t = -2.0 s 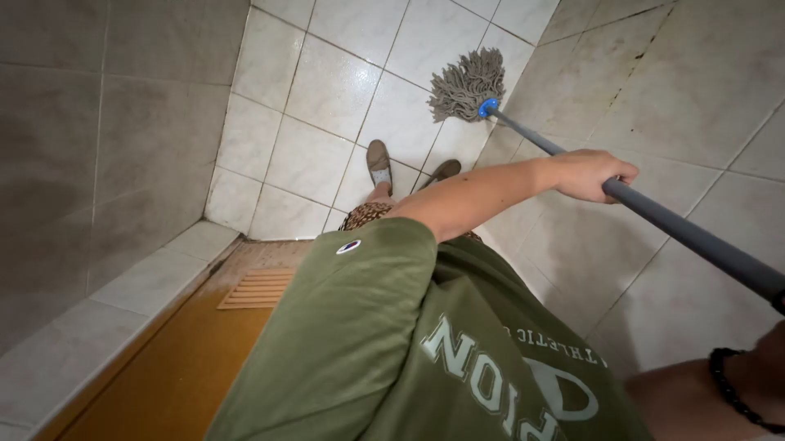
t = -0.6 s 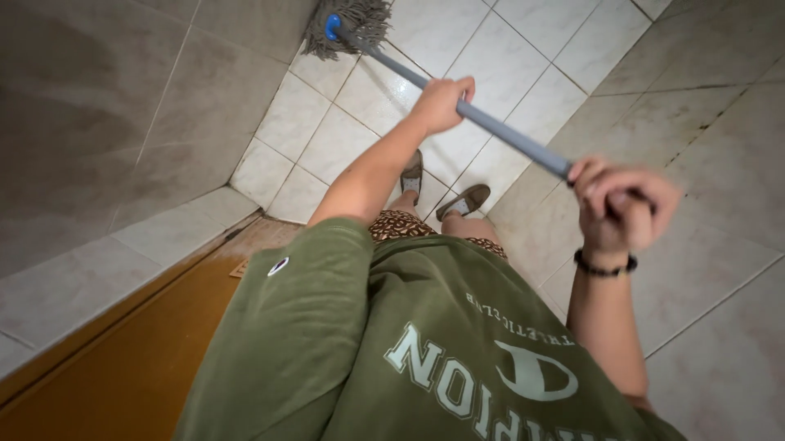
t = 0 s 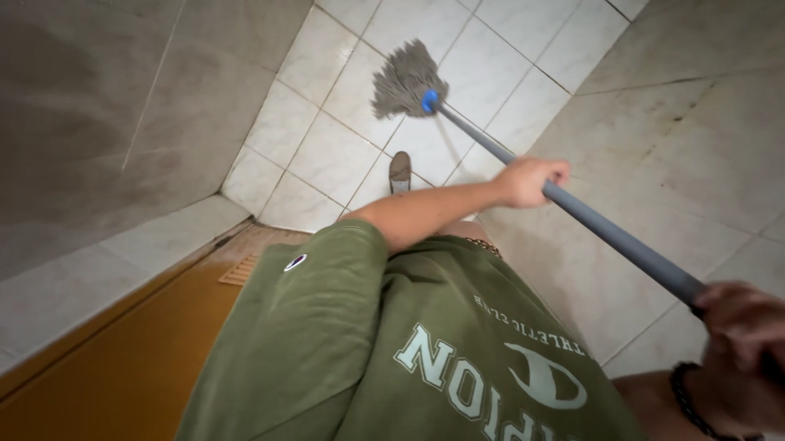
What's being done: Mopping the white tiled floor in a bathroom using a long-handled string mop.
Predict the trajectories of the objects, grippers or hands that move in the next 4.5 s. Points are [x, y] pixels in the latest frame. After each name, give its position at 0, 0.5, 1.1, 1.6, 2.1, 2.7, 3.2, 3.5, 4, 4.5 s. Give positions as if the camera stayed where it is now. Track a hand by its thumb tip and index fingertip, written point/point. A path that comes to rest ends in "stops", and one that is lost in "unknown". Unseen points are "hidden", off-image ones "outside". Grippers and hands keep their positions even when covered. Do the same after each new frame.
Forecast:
long-handled gray string mop: [493, 147] [559, 199] [486, 124] [410, 57] [478, 107] [587, 185] [562, 166] [512, 119] [408, 51] [442, 44]
left hand: [555, 196]/[555, 184] [611, 258]/[626, 249] [533, 175]/[547, 163] [457, 101]/[467, 73] [524, 150]/[536, 138] [619, 240]/[646, 236] [609, 226]/[617, 221] [559, 169]/[572, 161] [470, 86]/[477, 71] [492, 84]/[501, 70]
right hand: [775, 356]/[733, 346] outside/[778, 419] [733, 324]/[704, 325] [609, 164]/[588, 166] [761, 262]/[714, 267] outside outside outside [669, 136]/[641, 138] [755, 130]/[698, 147]

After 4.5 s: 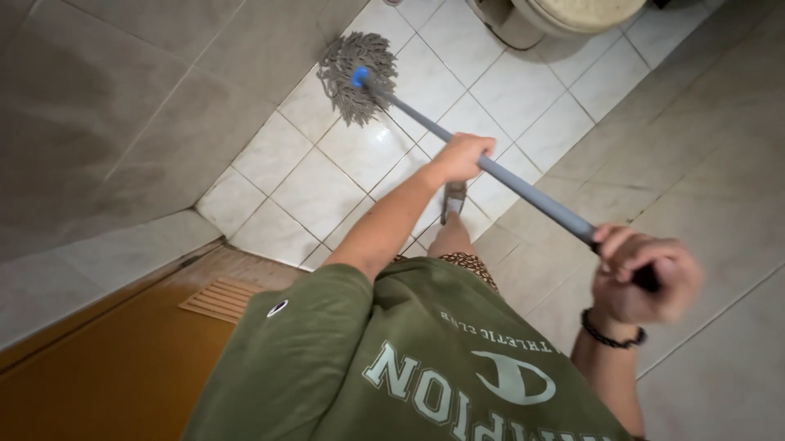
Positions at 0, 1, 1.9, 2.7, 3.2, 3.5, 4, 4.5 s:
long-handled gray string mop: [437, 130] [503, 87] [279, 222] [384, 143] [528, 71] [515, 66] [461, 56] [338, 124]
left hand: [473, 164]/[482, 155] [584, 80]/[586, 66] [326, 191]/[323, 181] [452, 124]/[455, 114] [601, 81]/[613, 68] [580, 66]/[594, 67] [518, 42]/[538, 32] [385, 94]/[388, 81]
right hand: [671, 263]/[631, 266] outside [405, 163]/[403, 184] [660, 59]/[650, 100] outside outside outside outside/[553, 11]

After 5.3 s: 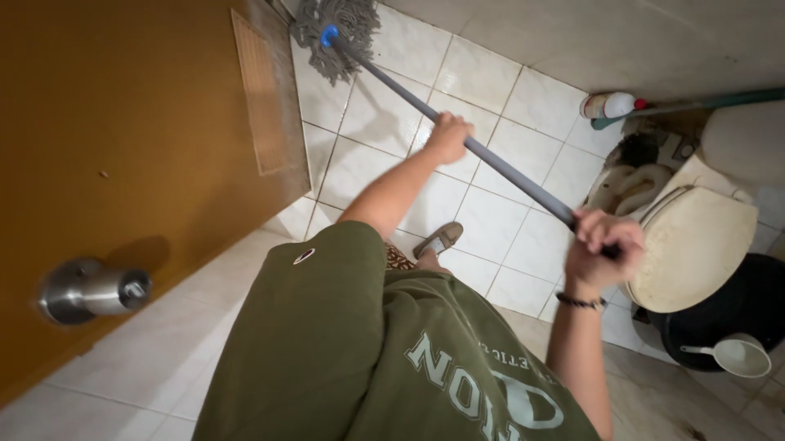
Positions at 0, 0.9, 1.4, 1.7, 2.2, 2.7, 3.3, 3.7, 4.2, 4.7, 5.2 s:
long-handled gray string mop: [424, 109] [591, 251] [552, 208] [500, 159] [400, 109] [465, 176] [573, 243] [600, 258] [548, 191] [446, 102] [451, 106]
left hand: [458, 142]/[470, 136] [628, 309]/[635, 312] [591, 254]/[596, 257] [541, 197]/[551, 197] [446, 132]/[453, 125] [504, 205]/[516, 193] [599, 292]/[622, 291] [621, 317]/[632, 313] [565, 233]/[584, 235] [471, 143]/[480, 137] [477, 147]/[481, 136]
right hand: [636, 239]/[609, 242] outside outside/[778, 427] outside/[748, 328] [609, 197]/[589, 202] [732, 319]/[694, 317] outside outside outside/[733, 408] [615, 246]/[594, 244] [600, 246]/[580, 253]

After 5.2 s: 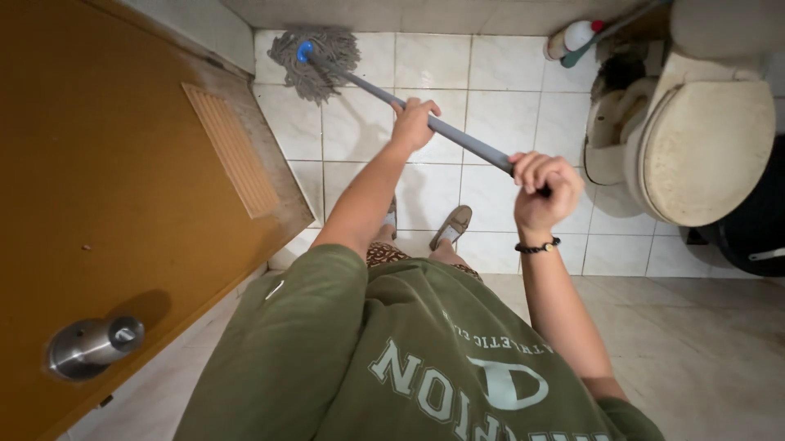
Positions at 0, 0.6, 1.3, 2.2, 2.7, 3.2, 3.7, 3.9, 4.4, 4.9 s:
long-handled gray string mop: [386, 97] [557, 165] [608, 179] [358, 89] [397, 123] [533, 181] [622, 216] [610, 210] [517, 173] [387, 139]
left hand: [437, 127]/[437, 115] [589, 207]/[602, 207] [651, 237]/[650, 233] [398, 119]/[405, 113] [447, 155]/[434, 154] [578, 226]/[593, 220] [682, 277]/[679, 273] [669, 271]/[666, 267] [571, 210]/[571, 206] [442, 157]/[438, 154]
right hand: [553, 172]/[539, 185] outside outside [519, 149]/[500, 159] [566, 212]/[545, 228] outside/[770, 366] outside outside outside/[771, 324] [606, 159]/[582, 181]

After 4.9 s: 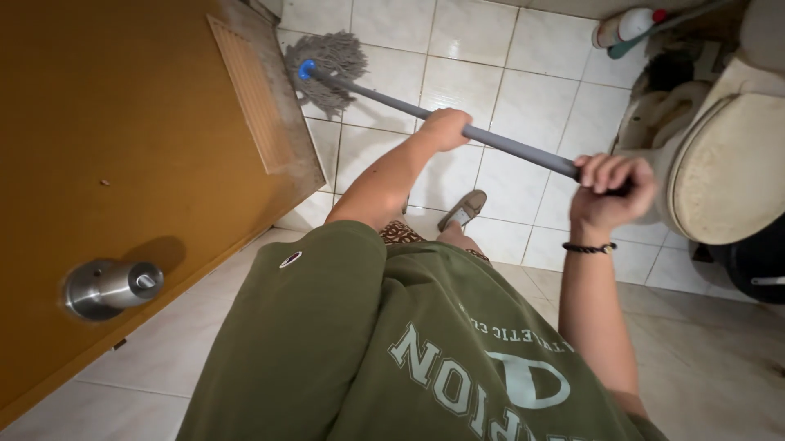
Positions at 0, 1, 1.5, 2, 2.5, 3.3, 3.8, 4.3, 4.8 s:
long-handled gray string mop: [416, 111] [588, 208] [668, 230] [584, 181] [446, 103] [489, 137] [624, 223] [650, 230] [575, 150]
left hand: [468, 139]/[464, 134] [650, 263]/[654, 255] [734, 308]/[732, 298] [645, 243]/[645, 235] [483, 139]/[492, 129] [513, 174]/[534, 159] [649, 272]/[676, 266] [684, 289]/[701, 286] [601, 192]/[617, 186]

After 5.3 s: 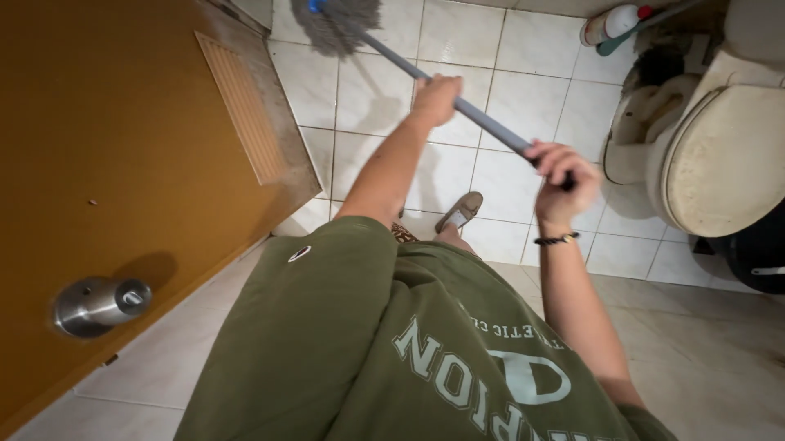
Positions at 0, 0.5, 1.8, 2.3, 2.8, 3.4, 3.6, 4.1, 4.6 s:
long-handled gray string mop: [412, 70] [427, 88] [633, 233] [544, 137] [512, 208] [496, 326] [499, 315] [536, 250] [571, 197]
left hand: [448, 104]/[458, 96] [470, 126]/[473, 119] [647, 296]/[666, 298] [536, 201]/[552, 205] [497, 272]/[506, 276] [461, 382]/[465, 388] [448, 366]/[451, 371] [476, 288]/[479, 293] [508, 221]/[518, 226]
right hand: [586, 165]/[559, 182] [608, 187]/[582, 204] outside [637, 364]/[595, 357] outside outside outside outside/[447, 419] [496, 304]/[479, 295]

